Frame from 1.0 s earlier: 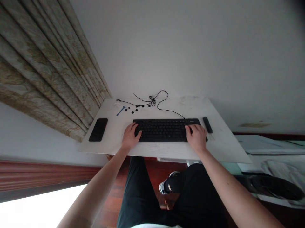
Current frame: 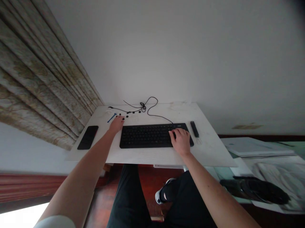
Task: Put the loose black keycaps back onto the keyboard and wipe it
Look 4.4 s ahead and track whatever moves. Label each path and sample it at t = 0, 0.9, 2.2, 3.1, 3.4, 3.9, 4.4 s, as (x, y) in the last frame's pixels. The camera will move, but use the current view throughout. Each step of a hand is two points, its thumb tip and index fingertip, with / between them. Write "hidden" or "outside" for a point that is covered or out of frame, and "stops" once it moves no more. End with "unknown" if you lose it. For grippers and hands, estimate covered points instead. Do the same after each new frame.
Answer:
black keycap: (123, 119) (128, 127) (135, 140) (129, 136) (130, 135) hidden hidden
left hand: (123, 121)/(125, 118) (126, 127)/(128, 126) (122, 140)/(124, 138) (120, 141)/(121, 136) (120, 141)/(122, 136) (122, 141)/(124, 136) (129, 144)/(131, 137)
right hand: (170, 132)/(171, 133) (170, 133)/(172, 134) (133, 141)/(134, 141) (130, 137)/(129, 138) (130, 137)/(130, 133) (131, 138)/(133, 135) (162, 123)/(165, 129)

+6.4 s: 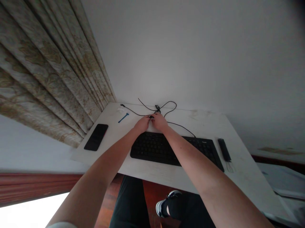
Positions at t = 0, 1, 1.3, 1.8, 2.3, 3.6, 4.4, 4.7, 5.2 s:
black keycap: hidden (155, 120) (157, 122) (160, 125) (160, 126) (173, 149) (156, 141) (153, 137) (153, 138)
left hand: (148, 122)/(153, 121) (140, 121)/(144, 118) (140, 119)/(144, 115) (133, 140)/(135, 136) (138, 142)/(138, 139) (139, 143)/(139, 140) stops
right hand: (153, 120)/(150, 116) (153, 123)/(152, 117) (155, 125)/(154, 124) (160, 128)/(159, 126) (159, 129)/(159, 128) (176, 152)/(177, 148) (154, 142)/(155, 143) (151, 140)/(152, 140) (152, 141)/(152, 139)

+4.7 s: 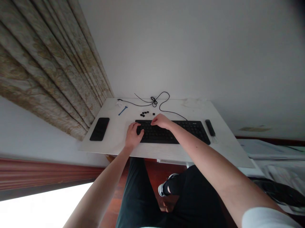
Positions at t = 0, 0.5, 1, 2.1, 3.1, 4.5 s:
black keycap: (153, 114) (153, 114) (153, 114) (156, 113) (166, 135) (160, 128)
left hand: (142, 130)/(141, 126) (142, 130)/(141, 126) (143, 131)/(142, 126) (142, 130)/(141, 126) (167, 137)/(168, 133) (158, 139)/(157, 131)
right hand: (151, 125)/(151, 125) (151, 126)/(151, 125) (151, 127)/(153, 122) (155, 112)/(154, 113) (167, 133)/(167, 135) (160, 129)/(159, 129)

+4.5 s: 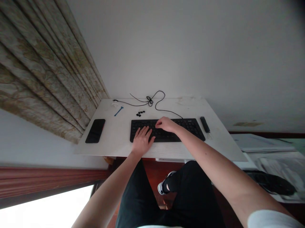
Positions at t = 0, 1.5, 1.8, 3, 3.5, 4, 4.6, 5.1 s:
black keycap: (140, 115) (140, 115) (140, 115) (144, 113) (155, 126) (165, 139) (171, 139) (176, 139)
left hand: (154, 138)/(153, 130) (155, 138)/(154, 130) (145, 123)/(146, 120) (144, 114)/(145, 111) (156, 128)/(155, 124) (164, 139)/(166, 137) (172, 140)/(171, 138) (177, 141)/(177, 138)
right hand: (156, 128)/(155, 129) (188, 128)/(189, 128) (189, 127)/(188, 127) (190, 126)/(189, 127) (192, 127)/(191, 128) (165, 142)/(163, 136) (173, 145)/(168, 142) (181, 141)/(178, 140)

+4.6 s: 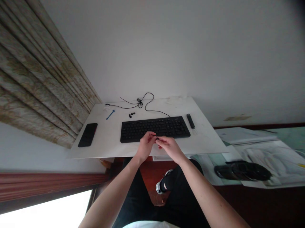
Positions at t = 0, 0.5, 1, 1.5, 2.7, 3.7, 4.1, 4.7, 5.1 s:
black keycap: (156, 137) (161, 136) (174, 136) (180, 127) hidden hidden hidden hidden hidden
black keycap: (130, 117) (130, 117) (130, 117) (130, 117) (130, 117) (130, 116) (130, 115) (141, 120) (148, 125)
left hand: (156, 137)/(156, 136) (160, 138)/(161, 136) (148, 137)/(151, 134) (152, 138)/(152, 132) (151, 137)/(151, 131) (133, 116)/(132, 112) (130, 116)/(131, 115) (141, 121)/(140, 118) (147, 126)/(146, 124)
right hand: (155, 142)/(153, 140) (163, 138)/(162, 137) (176, 134)/(175, 134) (179, 128)/(179, 129) (179, 130)/(184, 127) (197, 122)/(196, 128) stops

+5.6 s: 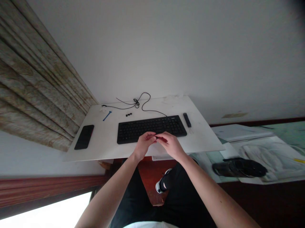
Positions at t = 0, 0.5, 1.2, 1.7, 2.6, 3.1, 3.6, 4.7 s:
black keycap: (156, 136) (174, 127) (176, 121) hidden hidden hidden hidden hidden
black keycap: (127, 115) (127, 115) (127, 115) (127, 115) (127, 115) (127, 115) (128, 114) (139, 135)
left hand: (156, 138)/(155, 135) (144, 136)/(146, 133) (141, 136)/(140, 130) (141, 136)/(140, 130) (142, 136)/(141, 129) (136, 125)/(137, 122) (128, 115)/(130, 114) (136, 135)/(137, 133)
right hand: (157, 139)/(154, 138) (173, 127)/(173, 128) (175, 123)/(176, 124) (176, 123)/(176, 120) (194, 119)/(194, 123) (192, 120)/(191, 122) (193, 118)/(192, 121) (143, 138)/(141, 134)

